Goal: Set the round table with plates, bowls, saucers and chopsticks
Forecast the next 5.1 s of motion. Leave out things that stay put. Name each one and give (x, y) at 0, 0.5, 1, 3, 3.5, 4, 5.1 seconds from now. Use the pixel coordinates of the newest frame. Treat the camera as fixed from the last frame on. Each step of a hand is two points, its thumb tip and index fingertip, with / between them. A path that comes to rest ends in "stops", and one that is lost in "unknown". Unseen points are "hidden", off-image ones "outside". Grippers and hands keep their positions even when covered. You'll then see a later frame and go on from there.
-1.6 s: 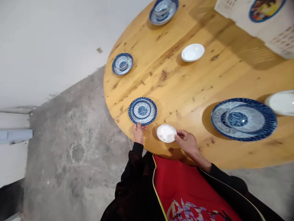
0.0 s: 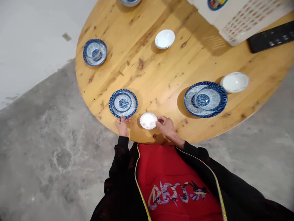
small white saucer: (148, 121) (147, 119) (145, 116) stops
white saucer with teal motif: (165, 39) (165, 39) (165, 39) (165, 39) (163, 42) (152, 49) (151, 49)
left hand: (123, 114)/(124, 117) (141, 122)/(142, 125) (140, 120)/(140, 123) (151, 46)/(149, 48) (154, 50)/(155, 49) (145, 53)/(146, 59) (104, 152)/(108, 150)
right hand: (157, 123)/(155, 121) (154, 121)/(154, 119) (152, 117)/(152, 117) unknown

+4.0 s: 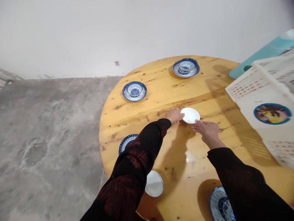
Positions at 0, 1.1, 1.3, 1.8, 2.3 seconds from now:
left hand: (183, 115)/(180, 119) (85, 201)/(90, 195) (83, 185)/(89, 182) (61, 141)/(67, 141) (92, 100)/(96, 101)
right hand: (194, 121)/(196, 123) outside outside/(124, 214) (63, 154)/(70, 155) (90, 113)/(92, 116)

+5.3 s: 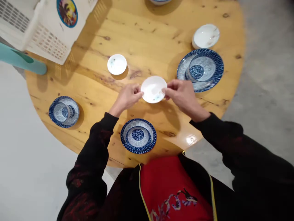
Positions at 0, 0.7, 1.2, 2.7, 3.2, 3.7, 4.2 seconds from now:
white saucer with teal motif: (154, 89) (167, 121) (166, 127) (162, 124) (161, 124) (161, 124) (163, 129)
left hand: (138, 91)/(138, 94) (120, 132)/(121, 134) (124, 143)/(121, 150) (121, 141)/(119, 147) (120, 141)/(118, 147) (120, 142)/(120, 144) (109, 138)/(111, 137)
right hand: (162, 91)/(162, 92) (174, 126)/(174, 126) (169, 134)/(172, 132) (168, 129)/(170, 130) (168, 128)/(169, 130) (167, 128)/(168, 130) (180, 121)/(181, 125)

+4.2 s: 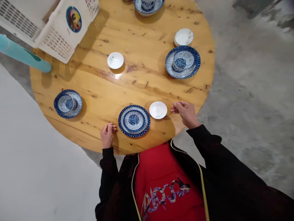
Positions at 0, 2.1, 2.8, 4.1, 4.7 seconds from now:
white saucer with teal motif: (115, 60) (110, 79) (91, 122) (86, 126) (87, 126)
left hand: (111, 123)/(113, 123) (109, 87)/(111, 87) (91, 127)/(93, 128) (85, 130)/(89, 131) (85, 131)/(89, 132)

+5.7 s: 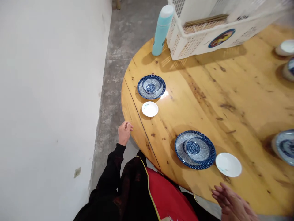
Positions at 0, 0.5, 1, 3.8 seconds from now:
left hand: (130, 124)/(132, 126) (142, 146)/(143, 147) outside outside
right hand: (231, 194)/(217, 188) (225, 213)/(214, 203) outside outside

